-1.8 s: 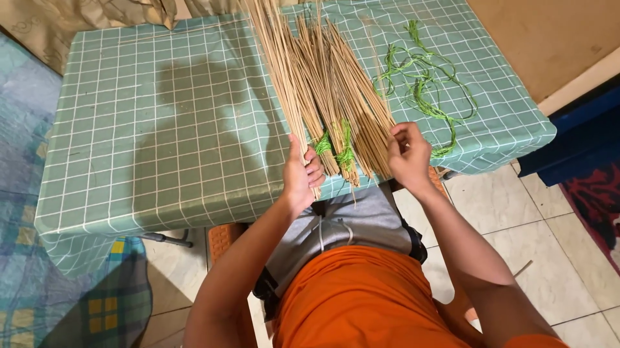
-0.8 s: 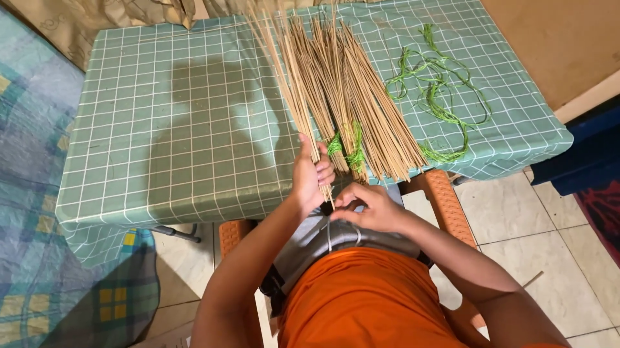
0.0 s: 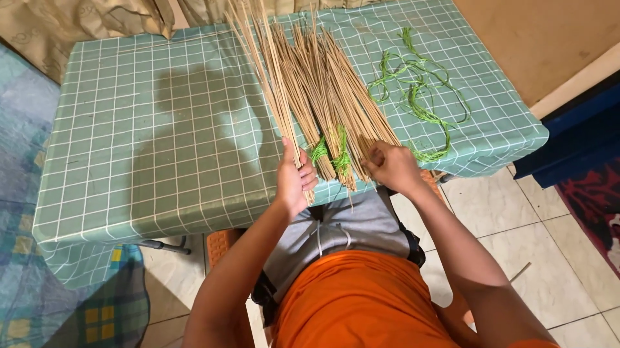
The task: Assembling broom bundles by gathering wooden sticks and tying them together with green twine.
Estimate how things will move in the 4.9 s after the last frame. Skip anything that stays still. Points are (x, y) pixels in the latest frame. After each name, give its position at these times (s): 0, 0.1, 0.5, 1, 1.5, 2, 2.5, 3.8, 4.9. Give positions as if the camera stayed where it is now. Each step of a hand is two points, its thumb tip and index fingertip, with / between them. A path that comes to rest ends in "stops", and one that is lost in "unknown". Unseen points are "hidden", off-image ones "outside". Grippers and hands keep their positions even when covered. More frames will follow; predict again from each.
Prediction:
untied bundle of thin wooden sticks: (274, 92) (276, 91) (276, 93) (278, 96) (289, 96) (297, 97) (285, 101) (293, 100) (294, 96)
left hand: (280, 138)/(303, 163) (280, 139)/(303, 162) (282, 141)/(304, 163) (283, 141)/(303, 164) (291, 142)/(314, 161) (313, 143)/(323, 160) (284, 141)/(308, 162) (295, 144)/(314, 170) (292, 143)/(311, 170)
right hand: (364, 165)/(371, 159) (367, 162)/(370, 154) (376, 150)/(378, 139) (385, 150)/(382, 141) (365, 161)/(363, 157) (328, 194)/(334, 190) (318, 227)/(327, 202) (324, 213)/(329, 212) (371, 159)/(370, 146)

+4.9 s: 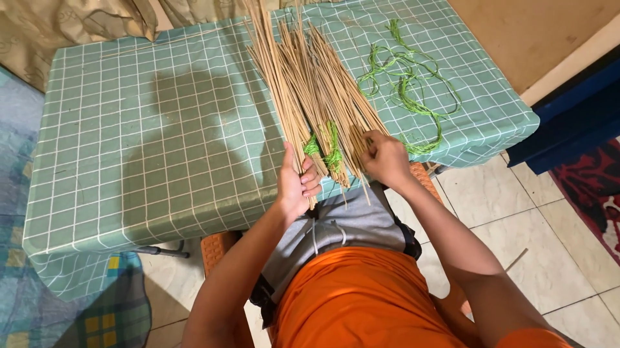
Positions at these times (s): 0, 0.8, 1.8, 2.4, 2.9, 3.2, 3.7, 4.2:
left hand: (283, 143)/(303, 168) (299, 139)/(306, 162) (290, 145)/(311, 171) (280, 140)/(299, 168) stops
right hand: (365, 154)/(363, 141) (329, 189)/(331, 174) (320, 214)/(328, 200) (364, 158)/(371, 143) (384, 139)/(378, 124) (386, 140)/(375, 124) (370, 145)/(373, 135) (376, 139)/(369, 136)

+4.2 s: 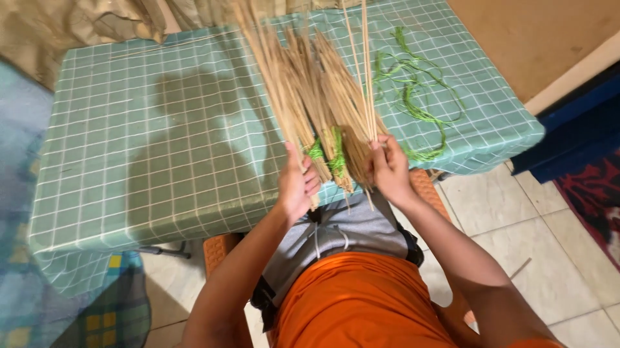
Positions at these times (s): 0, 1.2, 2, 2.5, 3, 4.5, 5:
untied bundle of thin wooden sticks: (278, 97) (285, 102) (293, 104) (277, 97) (275, 94) (286, 100) (278, 102)
few thin wooden sticks: (369, 102) (275, 127) hidden hidden hidden hidden hidden
left hand: (283, 143)/(304, 167) (299, 144)/(313, 165) (294, 148)/(316, 171) (278, 142)/(300, 166) stops
right hand: (379, 144)/(372, 141) (328, 201)/(329, 192) (318, 217)/(333, 206) (343, 174)/(349, 180) (385, 153)/(389, 153) (317, 205)/(320, 204) (321, 228)/(320, 207)

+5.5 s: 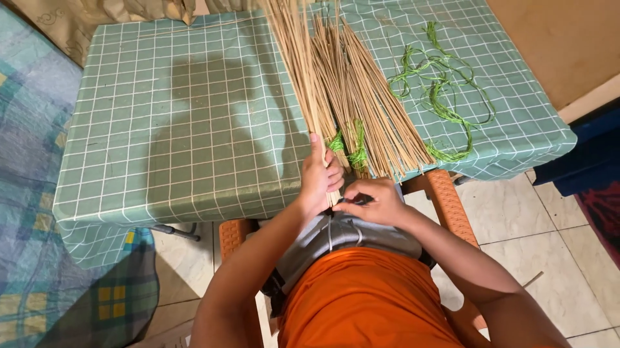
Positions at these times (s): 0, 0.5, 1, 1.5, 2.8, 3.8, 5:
untied bundle of thin wooden sticks: (307, 89) (274, 40) (268, 37) (268, 51) (290, 58) (316, 77) (277, 68)
left hand: (308, 136)/(326, 162) (291, 116)/(308, 142) (284, 111)/(289, 134) (283, 125)/(292, 146) (291, 120)/(301, 148) (331, 133)/(334, 157) (282, 125)/(306, 149)
right hand: (337, 205)/(347, 199) (398, 144)/(399, 148) (415, 120)/(417, 137) (405, 139)/(407, 123) (407, 135)/(408, 138) (335, 209)/(337, 189) (401, 153)/(406, 139)

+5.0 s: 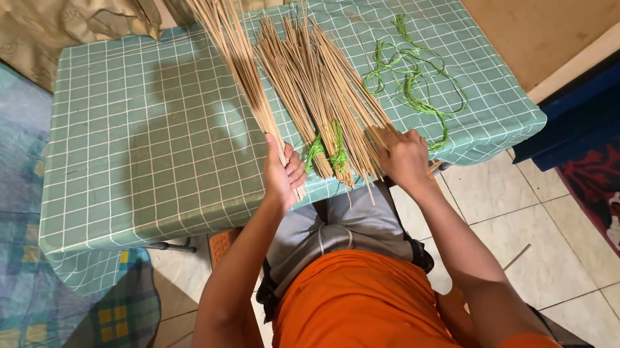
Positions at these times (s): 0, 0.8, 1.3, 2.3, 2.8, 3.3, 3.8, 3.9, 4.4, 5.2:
untied bundle of thin wooden sticks: (252, 85) (273, 89) (273, 94) (271, 98) (285, 94) (276, 90) (275, 90) (274, 91) (290, 95) (263, 102)
few pale wooden sticks: hidden (371, 79) (336, 89) (280, 103) hidden hidden hidden hidden hidden hidden
left hand: (263, 137)/(288, 156) (280, 138)/(300, 158) (298, 137)/(311, 149) (269, 142)/(302, 166) (285, 142)/(311, 169) (276, 136)/(297, 164) (275, 135)/(296, 163) (274, 135)/(296, 163) (316, 143)/(321, 159) (304, 141)/(296, 165)
right hand: (379, 148)/(382, 135) (385, 142)/(387, 119) (362, 162)/(360, 138) (317, 218)/(318, 195) (318, 208)/(322, 191) (363, 163)/(372, 147) (381, 143)/(381, 128) (384, 137)/(384, 123) (334, 190)/(329, 175) (321, 218)/(323, 203)

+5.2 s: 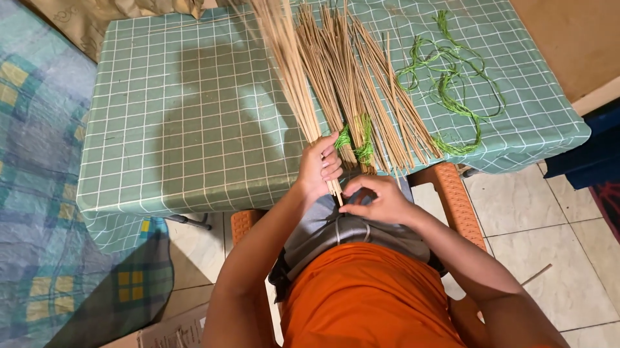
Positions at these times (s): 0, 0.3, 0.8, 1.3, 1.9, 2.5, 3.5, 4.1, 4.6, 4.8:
untied bundle of thin wooden sticks: (297, 87) (311, 87) (313, 88) (301, 79) (301, 76) (301, 79) (313, 87) (290, 80) (302, 80) (301, 80)
left hand: (333, 130)/(323, 153) (346, 140)/(330, 159) (346, 139)/(334, 161) (331, 129)/(322, 151) (334, 133)/(324, 153) (332, 132)/(324, 152) (341, 132)/(340, 152) (326, 127)/(318, 149) (333, 132)/(325, 152) (332, 131)/(326, 151)
right hand: (342, 208)/(346, 193) (343, 195)/(350, 191) (343, 205)/(347, 188) (404, 147)/(413, 136) (407, 144)/(407, 128) (422, 132)/(420, 133) (345, 197)/(353, 173) (405, 158)/(410, 152) (416, 142)/(420, 143) (420, 133)/(420, 134)

